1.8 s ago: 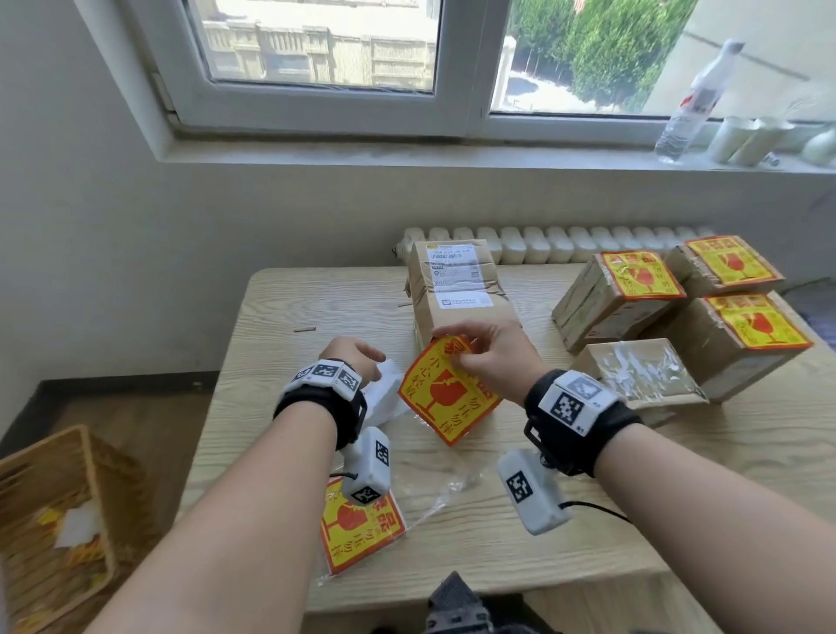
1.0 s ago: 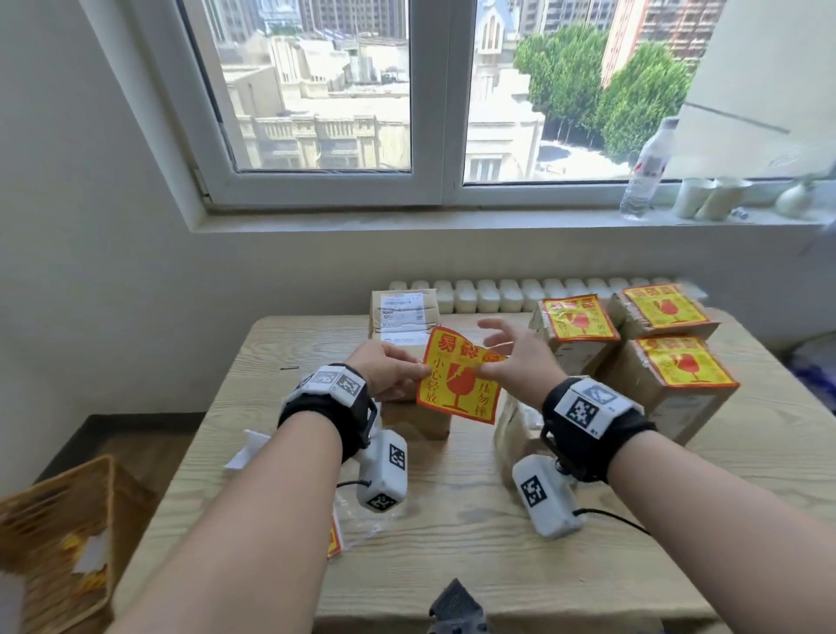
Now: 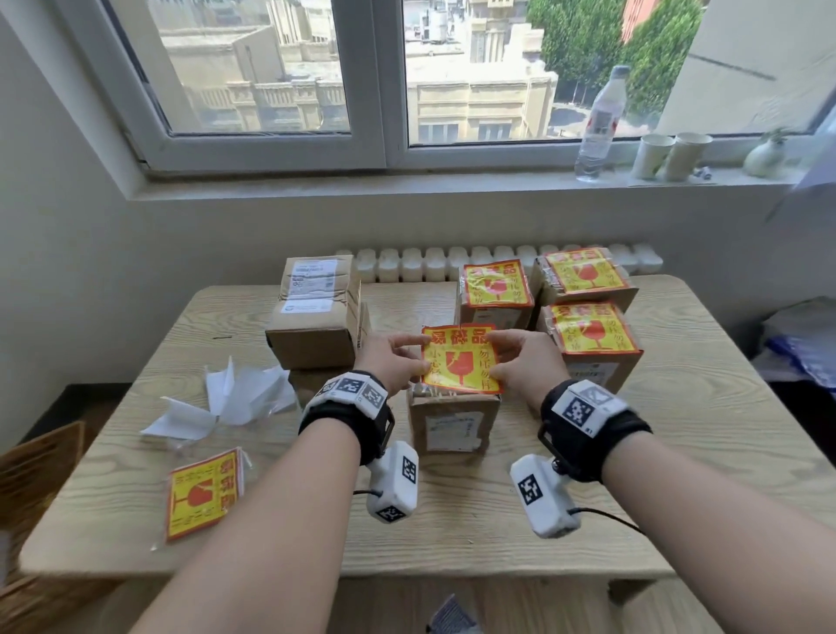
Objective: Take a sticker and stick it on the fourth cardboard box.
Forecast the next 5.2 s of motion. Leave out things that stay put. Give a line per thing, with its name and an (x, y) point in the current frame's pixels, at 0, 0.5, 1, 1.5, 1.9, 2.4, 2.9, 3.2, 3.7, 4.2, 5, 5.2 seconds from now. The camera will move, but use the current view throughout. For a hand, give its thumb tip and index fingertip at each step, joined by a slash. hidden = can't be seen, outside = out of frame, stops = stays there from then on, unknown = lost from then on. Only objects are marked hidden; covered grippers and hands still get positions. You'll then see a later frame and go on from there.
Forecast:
yellow and red fragile sticker: (458, 359) (452, 366) (454, 367) (453, 368) (454, 369) (455, 370) (492, 337) (494, 331) (488, 332) (499, 328) stops
small taped cardboard box: (455, 408) (455, 408) (455, 408) (455, 408) (455, 408) (455, 407) (490, 370) (492, 366) (490, 370) (500, 355) stops
left hand: (430, 368)/(431, 339) (429, 382)/(426, 350) (436, 388)/(426, 353) (442, 380)/(429, 336) (450, 390)/(437, 333) (434, 379)/(421, 355) (461, 352)/(473, 333) (467, 344)/(471, 309) (464, 342)/(468, 301) (381, 304)/(399, 303) (459, 305)/(471, 287) (451, 293)/(461, 278)
right hand: (491, 372)/(483, 336) (486, 378)/(479, 339) (486, 377)/(481, 337) (474, 376)/(484, 339) (470, 379)/(476, 332) (487, 366)/(499, 340) (518, 353)/(525, 327) (517, 349)/(521, 325) (502, 344)/(497, 303) (431, 311)/(420, 296) (506, 286)/(504, 270) (498, 283)/(485, 255)

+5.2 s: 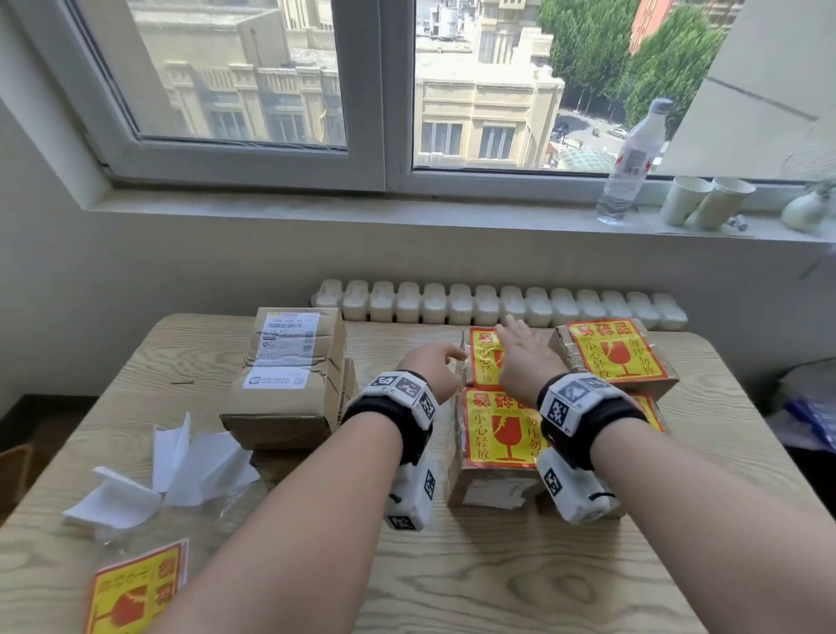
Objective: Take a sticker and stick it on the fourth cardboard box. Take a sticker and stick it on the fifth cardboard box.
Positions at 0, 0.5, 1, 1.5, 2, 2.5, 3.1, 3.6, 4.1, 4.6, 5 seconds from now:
cardboard box with white shipping label: (287, 373) (287, 373) (287, 373) (287, 373) (293, 368) (332, 424) (415, 544) (422, 536) stops
clear plastic bag of fragile stickers: (135, 592) (135, 592) (135, 592) (135, 592) (135, 592) (135, 592) (135, 592) (135, 592) (135, 592) (145, 606) (163, 595)
left hand: (454, 372)/(467, 349) (280, 356)/(303, 356) (103, 455)/(125, 449) (209, 389)/(221, 383) (254, 359)/(248, 345) (262, 322)/(295, 388) (391, 518)/(377, 521) (350, 489)/(342, 498) (126, 509)/(127, 513) (113, 562)/(115, 548) (156, 531)/(155, 532)
right hand: (512, 364)/(497, 322) (338, 368)/(322, 345) (167, 438)/(153, 445) (290, 373)/(309, 343) (306, 394)/(330, 370) (402, 359)/(377, 405) (469, 500)/(467, 532) (449, 465)/(440, 458) (270, 512)/(240, 527) (219, 564)/(212, 557) (216, 575)/(212, 568)

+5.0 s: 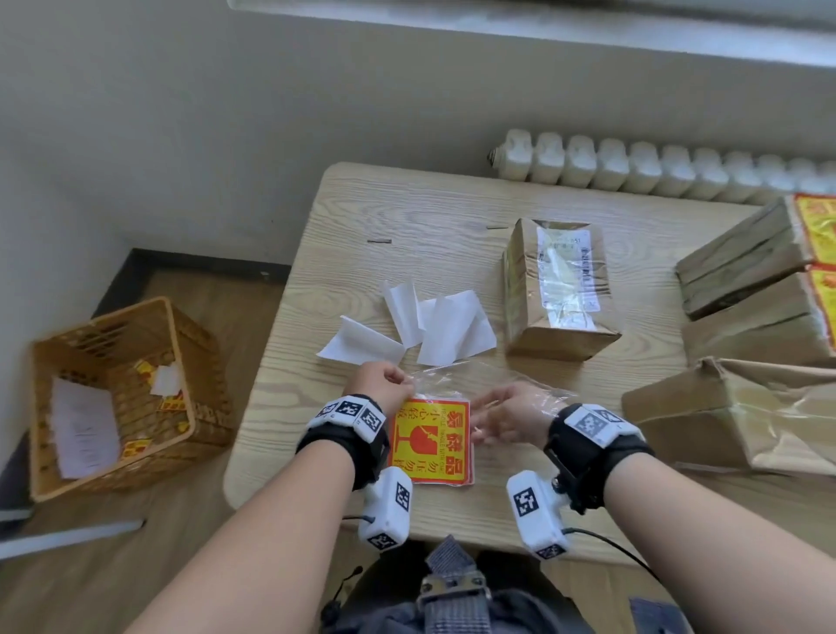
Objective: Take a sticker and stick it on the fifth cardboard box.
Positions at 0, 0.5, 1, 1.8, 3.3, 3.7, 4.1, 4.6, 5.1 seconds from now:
clear plastic bag of fragile stickers: (430, 441) (446, 435) (438, 431) (446, 432) (454, 426) stops
yellow and red fragile sticker: hidden (446, 433) (439, 431) (450, 426) (562, 389) (602, 306) (572, 321) (565, 327) (521, 292)
left hand: (414, 385)/(411, 387) (423, 383)/(428, 387) (421, 380)/(427, 383) (420, 401)/(427, 380) (517, 369)/(526, 354) (503, 320)/(519, 325) (505, 296)/(506, 293) (494, 286)/(500, 298) (491, 257)/(493, 259)
right hand: (486, 429)/(475, 422) (460, 410)/(482, 406) (467, 422)/(472, 415) (465, 410)/(484, 418) (554, 351)/(557, 350) (620, 266)/(618, 262) (593, 284)/(587, 270) (577, 288)/(566, 274) (488, 276)/(502, 268)

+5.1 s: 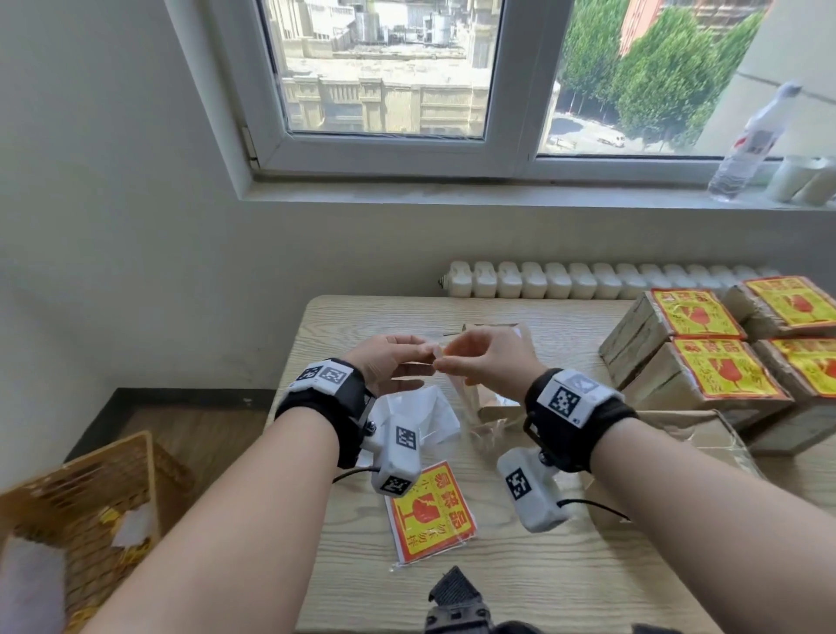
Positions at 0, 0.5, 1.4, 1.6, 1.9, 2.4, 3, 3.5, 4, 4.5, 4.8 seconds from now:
yellow and red fragile sticker: (460, 373) (450, 364) (487, 344) (485, 346) (490, 349) (512, 344) (618, 356) (754, 386) (734, 444) (722, 452) (720, 455)
white sticker backing paper: hidden (417, 366) (416, 392) (412, 392) (407, 363) stops
left hand: (436, 350)/(436, 351) (387, 358)/(391, 359) (400, 373)/(403, 376) (391, 374)/(396, 377) (391, 372)/(398, 372) (500, 310)/(493, 335) (576, 344)/(577, 339) (677, 376)/(673, 371) (677, 456)/(668, 428) (682, 463)/(663, 433) (689, 469)/(660, 438)
right hand: (433, 362)/(444, 357) (470, 351)/(474, 358) (505, 335)/(497, 335) (505, 335)/(497, 333) (507, 340)/(497, 334) (511, 338)/(502, 334) (664, 358)/(666, 352) (762, 386)/(783, 386) (743, 462)/(727, 429) (733, 455)/(715, 422) (735, 458)/(714, 424)

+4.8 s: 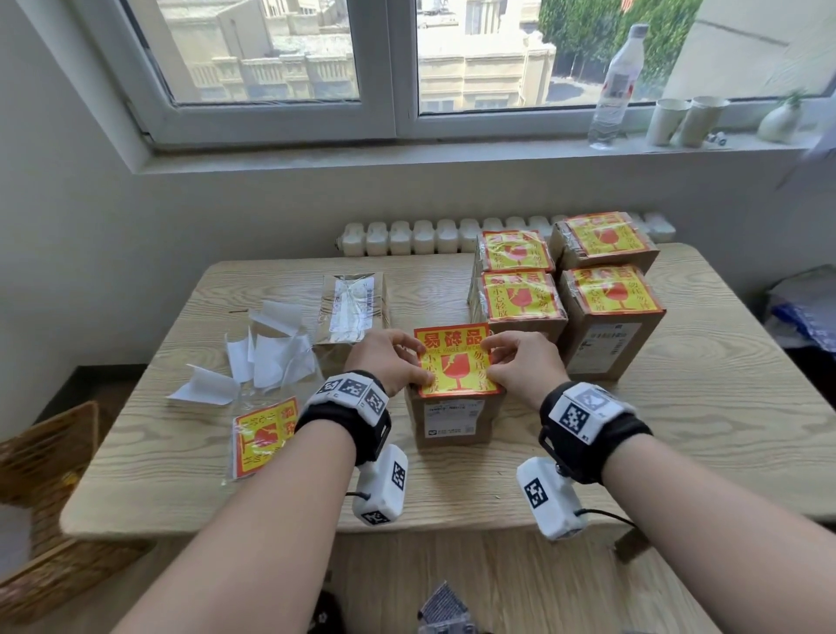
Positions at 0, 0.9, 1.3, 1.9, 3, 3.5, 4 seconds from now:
cardboard box with white shipping label: (452, 400) (452, 400) (454, 396) (425, 326) (438, 274) stops
yellow and red fragile sticker: (453, 361) (456, 360) (455, 360) (420, 279) (435, 248) stops
left hand: (439, 377)/(426, 353) (461, 390)/(443, 328) (434, 376)/(398, 328) (388, 276)/(376, 278) (408, 257)/(415, 256) (382, 256)/(385, 257) (325, 286)/(316, 277)
right hand: (488, 367)/(481, 341) (460, 378)/(474, 331) (482, 366)/(501, 324) (458, 269)/(465, 281) (471, 252)/(471, 251) (439, 229)/(434, 233) (360, 274)/(361, 270)

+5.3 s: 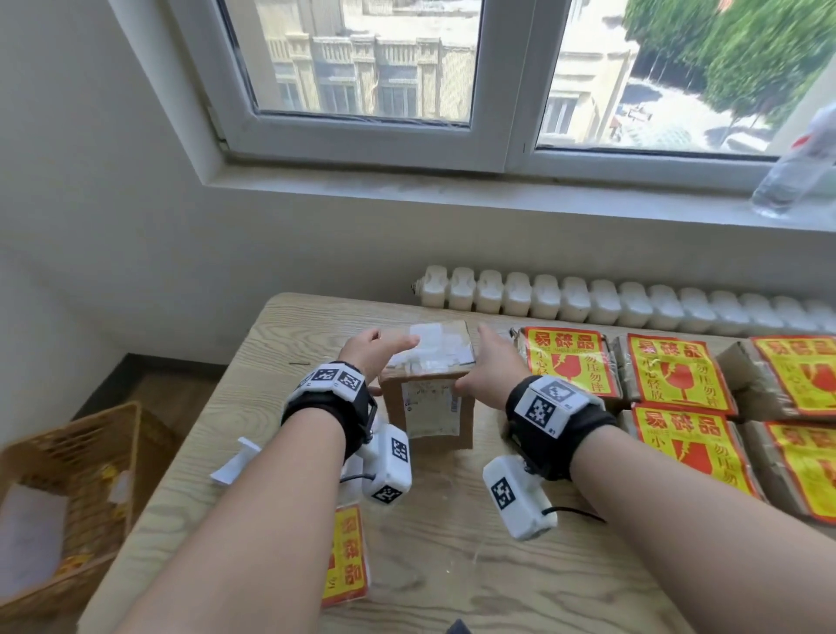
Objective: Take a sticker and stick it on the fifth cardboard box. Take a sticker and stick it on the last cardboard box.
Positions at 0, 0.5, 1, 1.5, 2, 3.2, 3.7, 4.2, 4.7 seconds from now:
cardboard box with shiny taped label: (430, 384) (441, 367) (544, 443) (580, 542) (575, 552) (627, 560) stops
yellow and red fragile sticker: hidden hidden hidden hidden hidden (323, 555) (314, 553) (332, 535) (357, 543)
left hand: (416, 336)/(394, 335) (404, 333)/(396, 310) (518, 404)/(507, 406) (559, 539)/(551, 512) (549, 562)/(542, 529) unknown
right hand: (456, 389)/(474, 335) (484, 401)/(504, 308) (605, 499)/(646, 377) (653, 625)/(663, 521) (618, 624)/(640, 526) (382, 546)/(368, 535) (344, 547)/(359, 530) (373, 538)/(373, 529) (385, 522)/(381, 525)

